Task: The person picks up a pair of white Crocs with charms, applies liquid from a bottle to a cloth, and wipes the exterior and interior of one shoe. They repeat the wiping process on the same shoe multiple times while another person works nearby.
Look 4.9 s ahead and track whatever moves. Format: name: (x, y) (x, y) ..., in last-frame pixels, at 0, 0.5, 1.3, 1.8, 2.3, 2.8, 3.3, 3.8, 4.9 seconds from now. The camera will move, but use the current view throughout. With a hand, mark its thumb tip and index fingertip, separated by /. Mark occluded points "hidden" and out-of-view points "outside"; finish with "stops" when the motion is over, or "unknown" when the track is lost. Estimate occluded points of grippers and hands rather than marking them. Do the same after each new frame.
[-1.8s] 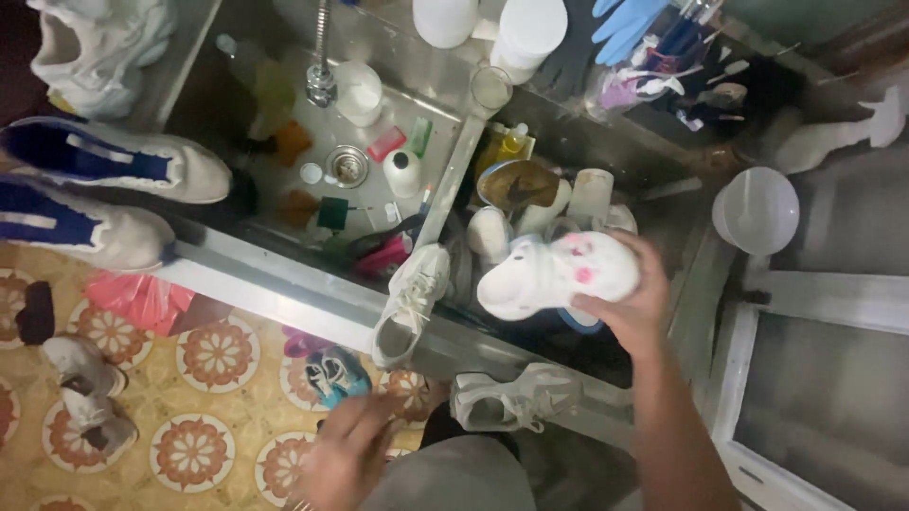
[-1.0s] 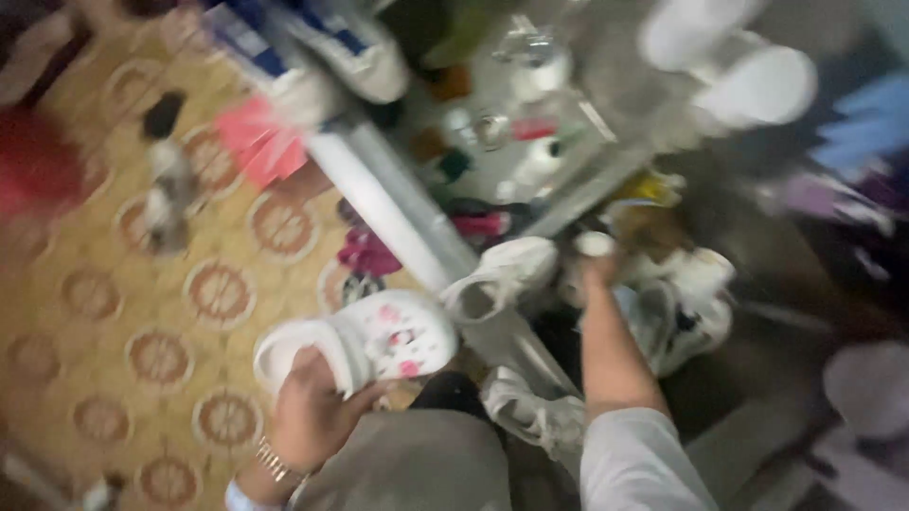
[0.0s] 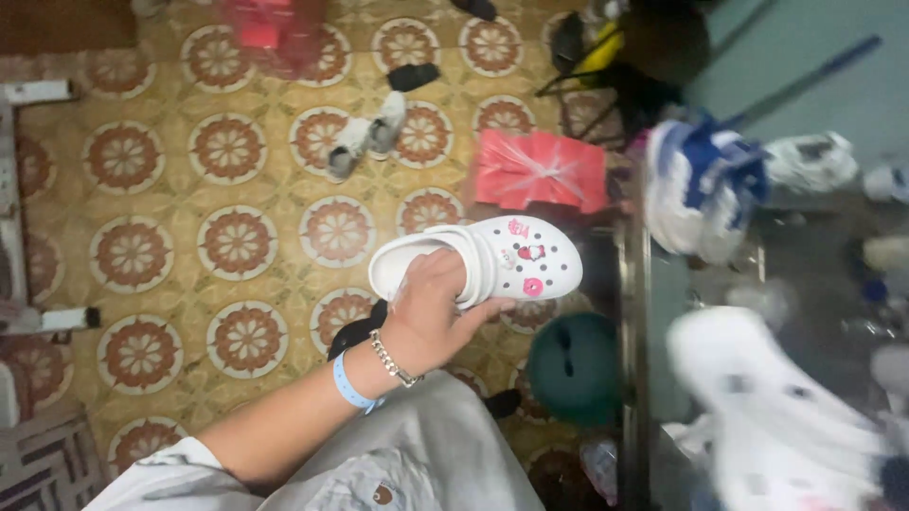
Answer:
white Croc with pink charms: (479, 264) (267, 176) outside outside outside outside outside outside outside
white Croc with yellow bear and rainbow charms: (665, 457) (397, 282) (261, 23) outside outside outside outside outside outside
left hand: (506, 304)/(474, 295) (285, 231)/(280, 205) (194, 11)/(192, 24) outside outside outside outside outside outside

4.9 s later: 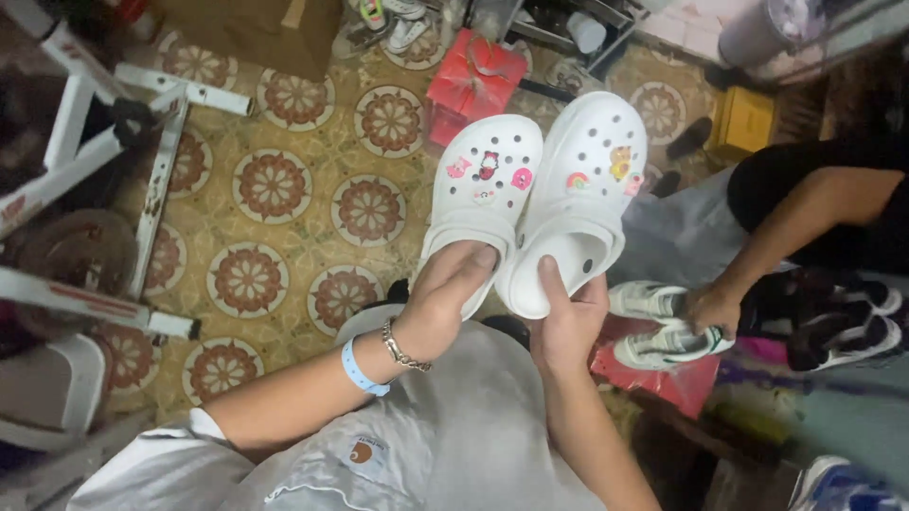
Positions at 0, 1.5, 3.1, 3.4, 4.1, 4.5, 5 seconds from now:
white Croc with pink charms: (477, 206) outside outside outside outside outside outside
white Croc with yellow bear and rainbow charms: (575, 203) (835, 82) hidden outside outside outside outside
left hand: (480, 248)/(492, 278) (752, 8)/(736, 11) outside outside outside outside outside
right hand: (541, 260)/(572, 234) (787, 78)/(802, 97) unknown

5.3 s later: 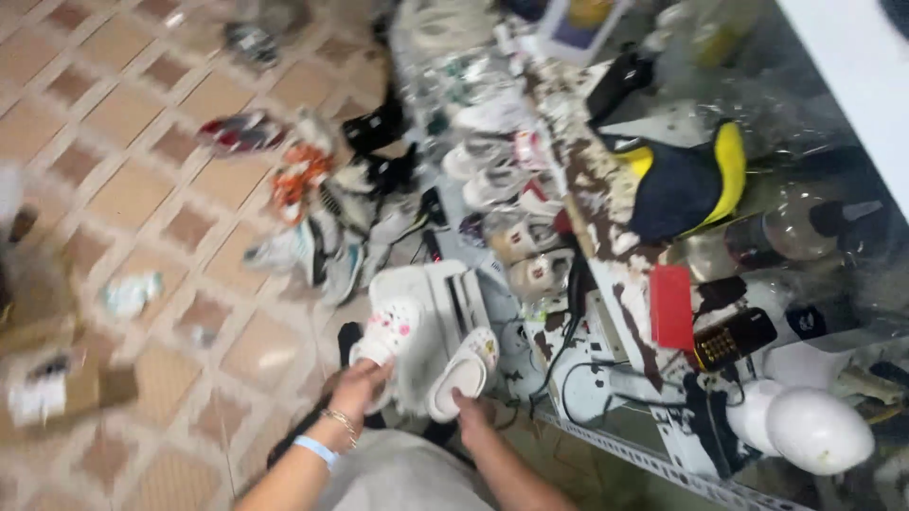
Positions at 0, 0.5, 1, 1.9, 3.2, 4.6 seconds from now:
white Croc with pink charms: (384, 345) (414, 308) stops
large white plastic bottle with colorful label: (579, 23) (579, 23) (579, 23) (593, 12) (471, 69) hidden
small white cloth wad: hidden hidden hidden (522, 232) (481, 203) (375, 452)
left hand: (394, 362)/(389, 364) (425, 317)/(411, 332) (404, 285)/(412, 275) (593, 36)/outside (485, 108)/(482, 111) unknown
right hand: (452, 387)/(459, 387) (434, 375)/(451, 381) (524, 295)/(538, 289) (507, 232)/(539, 231) (465, 202)/(505, 211) (369, 443)/(383, 454)

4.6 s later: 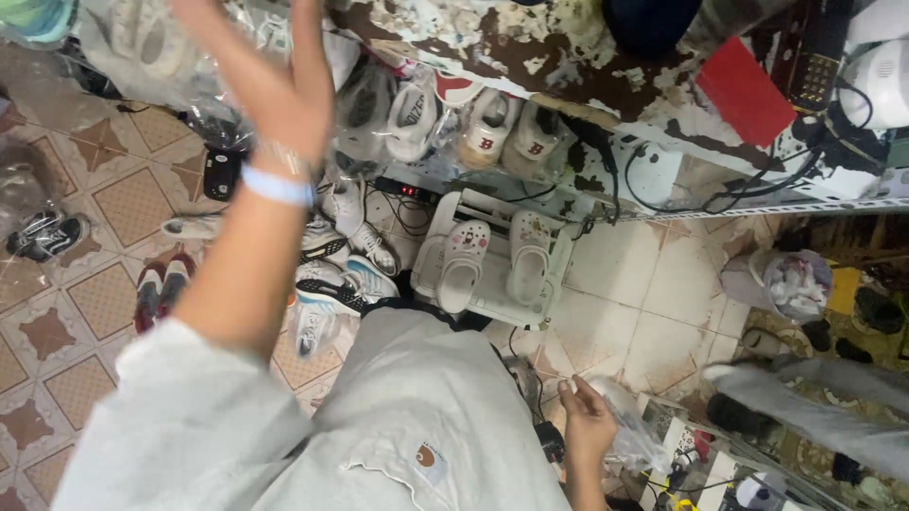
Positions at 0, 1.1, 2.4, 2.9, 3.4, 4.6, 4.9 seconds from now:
white Croc with pink charms: (462, 264) (506, 322) (475, 409) (481, 412) (483, 404) (483, 397) (482, 394)
small white cloth wad: (571, 385) (608, 338) hidden hidden hidden hidden hidden
right hand: (563, 386)/(575, 377) (601, 349)/(617, 338) (503, 427)/(507, 422) (511, 444)/(512, 440) (516, 460)/(511, 453) stops

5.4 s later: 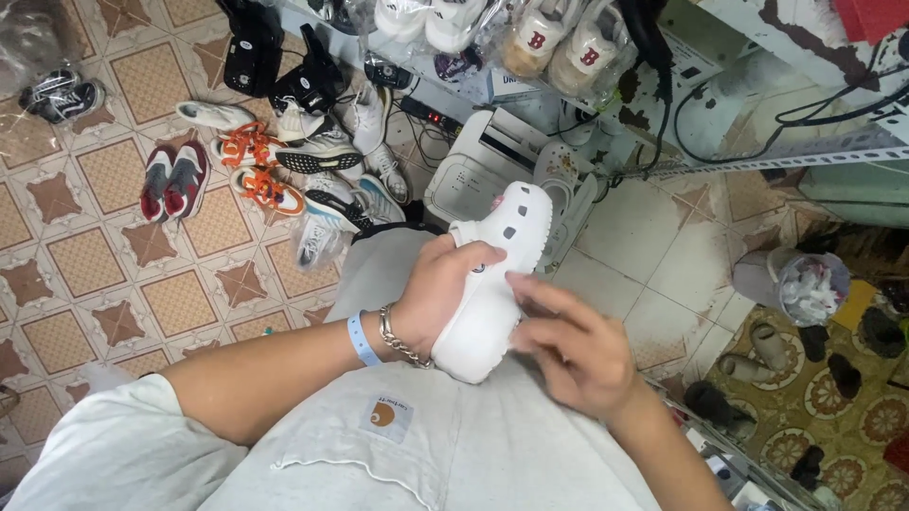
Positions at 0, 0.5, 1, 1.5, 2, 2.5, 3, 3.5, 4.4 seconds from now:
left hand: (497, 255)/(483, 261) (501, 258)/(495, 256) (500, 260)/(488, 262) (504, 262)/(482, 269) (506, 262)/(492, 265) (508, 260)/(504, 260) (500, 263)/(495, 263) (503, 266)/(490, 272) (502, 262)/(500, 260)
right hand: (519, 343)/(512, 344) (520, 339)/(520, 347) (520, 335)/(521, 343) (532, 336)/(523, 348) (531, 340)/(522, 347) (524, 348)/(524, 356) (522, 347)/(522, 355) (530, 347)/(525, 352) (519, 364)/(509, 365)

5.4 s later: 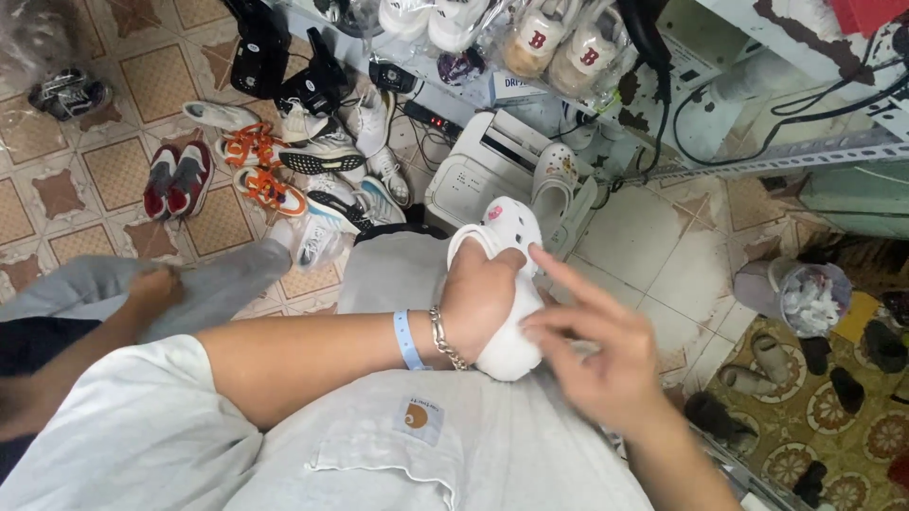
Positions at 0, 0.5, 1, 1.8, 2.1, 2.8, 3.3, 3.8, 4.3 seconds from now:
white Croc with pink charms: (504, 287) (508, 290) (538, 287) (538, 297) (541, 297) (554, 295) (558, 294) (549, 286) (547, 277)
small white cloth wad: hidden hidden (581, 297) hidden hidden (595, 307) (597, 306) hidden hidden
left hand: (514, 260)/(502, 266) (527, 252)/(521, 261) (538, 362)/(559, 284) (544, 362)/(548, 314) (551, 363)/(539, 320) (565, 356)/(561, 306) (575, 345)/(562, 307) (571, 345)/(558, 304) (556, 335)/(535, 316)
right hand: (525, 334)/(516, 336) (534, 324)/(525, 324) (584, 298)/(577, 296) (570, 318)/(568, 319) (571, 326)/(563, 324) (586, 310)/(583, 314) (586, 309)/(583, 311) (572, 312)/(568, 315) (577, 321)/(565, 322)

